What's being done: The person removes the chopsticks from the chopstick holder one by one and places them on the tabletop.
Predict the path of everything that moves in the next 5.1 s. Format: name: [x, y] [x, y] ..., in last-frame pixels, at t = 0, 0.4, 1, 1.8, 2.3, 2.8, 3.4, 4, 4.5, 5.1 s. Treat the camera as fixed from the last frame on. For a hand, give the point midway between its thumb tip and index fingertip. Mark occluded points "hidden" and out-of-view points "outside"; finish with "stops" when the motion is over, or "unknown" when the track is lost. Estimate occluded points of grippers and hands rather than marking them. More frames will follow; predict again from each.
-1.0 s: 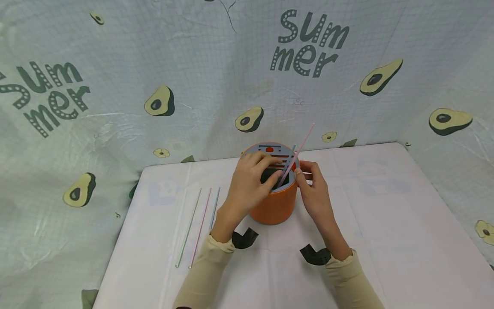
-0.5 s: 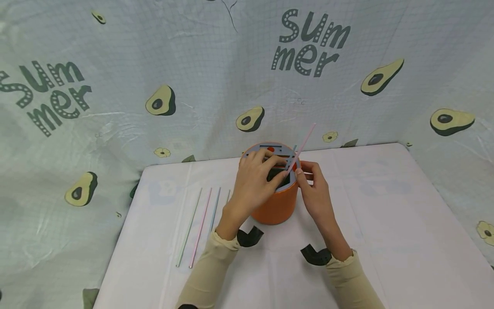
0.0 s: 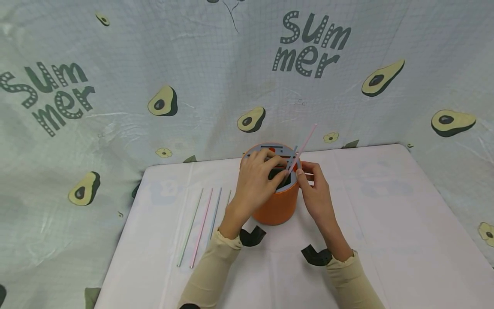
light blue chopstick: [289, 165] [283, 165] [248, 149] [195, 151] [209, 194] [219, 212] [227, 224] [229, 226] stops
left hand: [285, 170] [282, 166] [244, 143] [187, 142] [201, 168] [220, 194] [227, 212] [229, 215] [228, 214] [230, 202]

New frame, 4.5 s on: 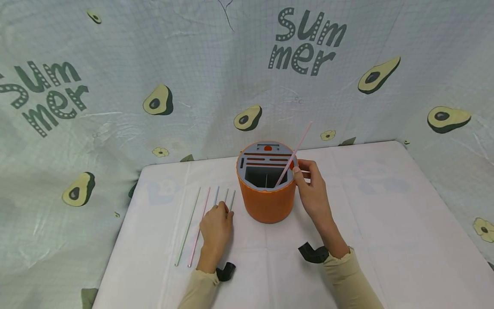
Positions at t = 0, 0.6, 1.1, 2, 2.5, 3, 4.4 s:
pink chopstick: [294, 154] [294, 154] [294, 154] [294, 154] [294, 154] [297, 163] [232, 136]
left hand: [226, 213] [227, 201] [227, 183] [276, 176] [281, 176] [283, 180] [243, 153]

